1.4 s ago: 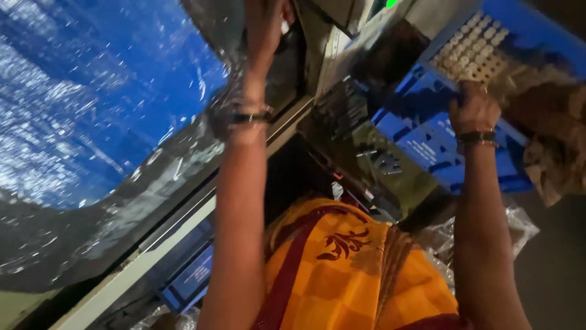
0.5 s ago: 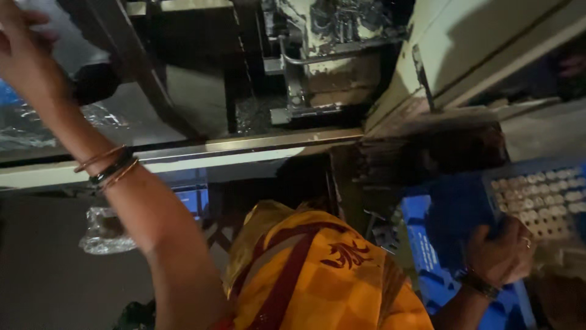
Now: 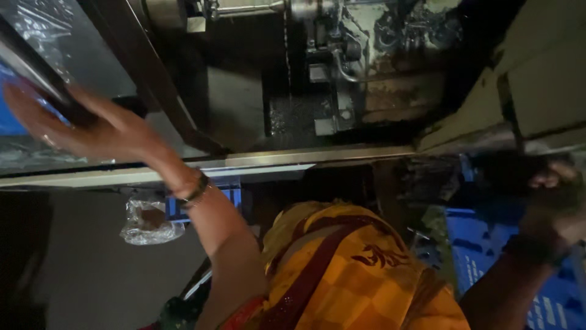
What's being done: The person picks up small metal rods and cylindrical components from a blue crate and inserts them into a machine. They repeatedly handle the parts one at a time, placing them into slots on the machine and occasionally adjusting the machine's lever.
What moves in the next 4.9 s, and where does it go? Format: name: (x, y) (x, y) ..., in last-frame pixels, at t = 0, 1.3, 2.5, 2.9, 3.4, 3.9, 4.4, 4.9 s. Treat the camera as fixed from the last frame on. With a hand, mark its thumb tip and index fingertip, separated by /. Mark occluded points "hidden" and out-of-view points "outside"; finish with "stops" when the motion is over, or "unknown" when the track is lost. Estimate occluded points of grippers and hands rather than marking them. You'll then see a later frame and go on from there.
steel rod: hidden hidden (267, 51) (239, 17) (238, 13) (240, 9) (239, 10) (232, 3)
small metal drive clamp: hidden hidden (248, 38) (215, 16) (216, 14) (214, 10) (212, 10) (202, 4)
left hand: (77, 90)/(28, 98) (371, 174)/(373, 169) (289, 50)/(289, 49) outside outside outside outside (236, 17)/(245, 4)
right hand: (539, 182)/(551, 181) (400, 229)/(405, 222) (556, 203)/(569, 195) (556, 229)/(566, 225) (557, 234)/(561, 232) (563, 230)/(563, 231) outside (585, 163)/outside

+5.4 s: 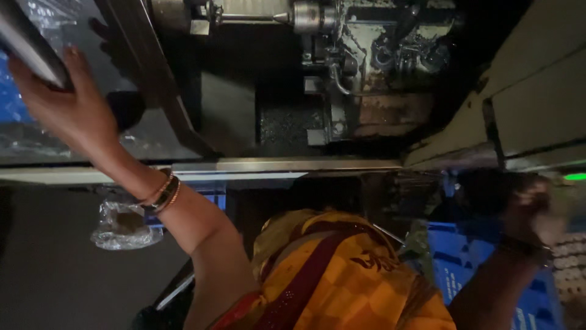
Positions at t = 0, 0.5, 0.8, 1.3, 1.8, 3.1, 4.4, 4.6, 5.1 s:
sliding machine door with blue window and bar handle: (69, 82) (107, 95) (177, 69) (260, 77) (326, 117) stops
steel rod: hidden hidden hidden hidden (403, 268) (405, 273) (414, 269) (415, 257) hidden
flat metal snap gauge: hidden hidden hidden hidden hidden hidden (403, 256) (392, 247) (382, 221)
left hand: (72, 65)/(19, 56) (159, 60)/(99, 54) (305, 90)/(269, 64) (460, 116)/(450, 75) (418, 218)/(425, 204) (397, 272)/(403, 266) (400, 250)/(398, 260) (393, 232)/(390, 245) (381, 201)/(380, 217)
right hand: (565, 186)/(545, 185) (393, 209)/(394, 216) (393, 221)/(395, 226) (391, 246)/(392, 248) (408, 269)/(406, 263) (401, 264)/(409, 254) (399, 264)/(405, 255) (400, 265)/(402, 253) (396, 266)/(403, 266)

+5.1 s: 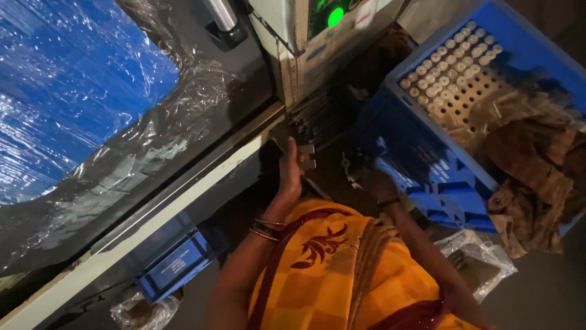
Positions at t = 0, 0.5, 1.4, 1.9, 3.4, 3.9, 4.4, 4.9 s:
steel rod: hidden hidden hidden (373, 159) (350, 164) (332, 176) (347, 166) (362, 155)
flat metal snap gauge: (305, 156) (307, 166) (317, 177) (326, 183) (331, 195) (327, 192) (323, 190) (319, 187)
flat metal snap gauge: hidden hidden (356, 180) (358, 155) (354, 178) (324, 185) (290, 160) (321, 180)
left hand: (290, 141)/(304, 154) (303, 150)/(307, 158) (309, 151)/(313, 156) (333, 158)/(335, 154) (345, 168)/(352, 178) (330, 155)/(337, 173) (277, 141)/(283, 152) (319, 153)/(323, 165)
right hand: (351, 182)/(357, 178) (359, 187)/(366, 184) (356, 179)/(363, 175) (358, 163)/(356, 163) (342, 187)/(351, 155) (334, 184)/(328, 170) (372, 166)/(373, 163) (350, 175)/(346, 161)

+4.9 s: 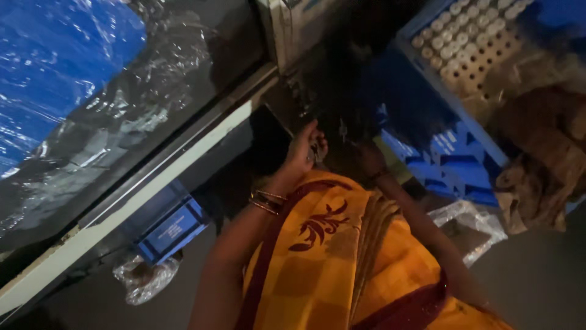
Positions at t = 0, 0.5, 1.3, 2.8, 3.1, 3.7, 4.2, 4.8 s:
steel rod: (360, 123) (378, 111) (334, 130) (339, 130) (336, 129) (401, 117) hidden hidden
flat metal snap gauge: (314, 156) (324, 157) hidden (321, 155) (322, 155) (315, 153) (310, 140) (317, 151)
flat metal snap gauge: (316, 148) (331, 139) (322, 134) (327, 134) (327, 134) (325, 130) (313, 132) hidden
left hand: (314, 119)/(318, 132) (330, 124)/(337, 135) (317, 126)/(327, 129) (317, 121)/(330, 127) (320, 121)/(332, 130) (311, 117)/(325, 129) (305, 118)/(318, 122) (322, 125)/(323, 129)
right hand: (347, 142)/(342, 128) (356, 122)/(366, 120) (341, 135)/(335, 124) (347, 136)/(340, 126) (345, 136)/(344, 126) (369, 127)/(382, 132) (359, 150)/(360, 133) (355, 136)/(361, 132)

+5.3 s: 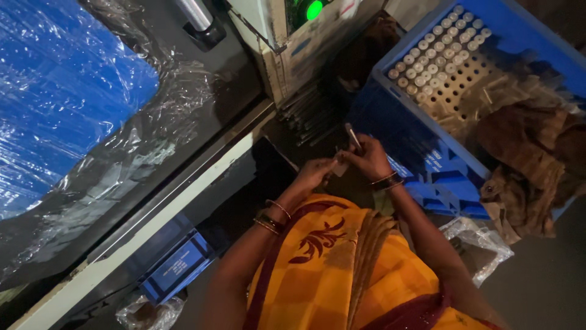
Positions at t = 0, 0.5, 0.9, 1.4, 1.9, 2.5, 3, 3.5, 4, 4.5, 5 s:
steel rod: (353, 138) (389, 145) (356, 146) (346, 155) (341, 155) (347, 170) (352, 181) (477, 102) (436, 115) (443, 113) hidden
flat metal snap gauge: (319, 182) (321, 186) (322, 190) (323, 190) (323, 189) (298, 177) hidden hidden hidden hidden hidden
flat metal snap gauge: (340, 166) (329, 149) (345, 158) (350, 160) (338, 165) (308, 155) hidden hidden hidden hidden hidden
left hand: (335, 162)/(339, 168) (322, 150)/(328, 153) (332, 160)/(340, 162) (349, 175)/(342, 145) (330, 160)/(339, 163) (295, 147)/(310, 151) (311, 158)/(309, 159) (345, 180)/(348, 169) (359, 178)/(373, 171) (395, 187)/(402, 181) (417, 89)/(425, 83)
right hand: (344, 154)/(353, 152) (392, 137)/(393, 129) (339, 175)/(353, 146) (340, 162)/(343, 160) (349, 154)/(346, 161) (358, 169)/(363, 165) (352, 181)/(351, 177) (473, 102)/(487, 93) (440, 116)/(451, 104) (447, 120)/(450, 110) (430, 122)/(437, 114)

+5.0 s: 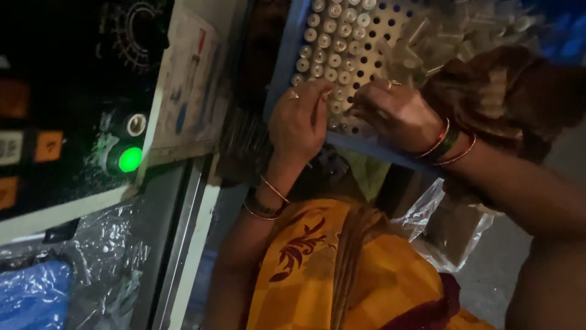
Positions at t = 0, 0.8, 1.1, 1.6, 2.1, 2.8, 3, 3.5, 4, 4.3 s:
steel rod: hidden hidden hidden hidden hidden (286, 197) (340, 147) hidden hidden hidden
left hand: (324, 95)/(329, 85) (285, 168)/(281, 154) (247, 211)/(242, 202) (230, 221)/(226, 211) (247, 206)/(240, 202) (287, 198)/(272, 203) (213, 215)/(203, 227) (261, 197)/(253, 204) (258, 150)/(260, 142) (280, 131)/(272, 124)
right hand: (361, 110)/(364, 99) (317, 184)/(305, 179) (298, 157)/(290, 145) (280, 146)/(280, 138) (273, 154)/(272, 144) (301, 196)/(298, 189) (335, 154)/(331, 151) (311, 163)/(296, 148) (288, 163)/(295, 154) (276, 163)/(281, 150)

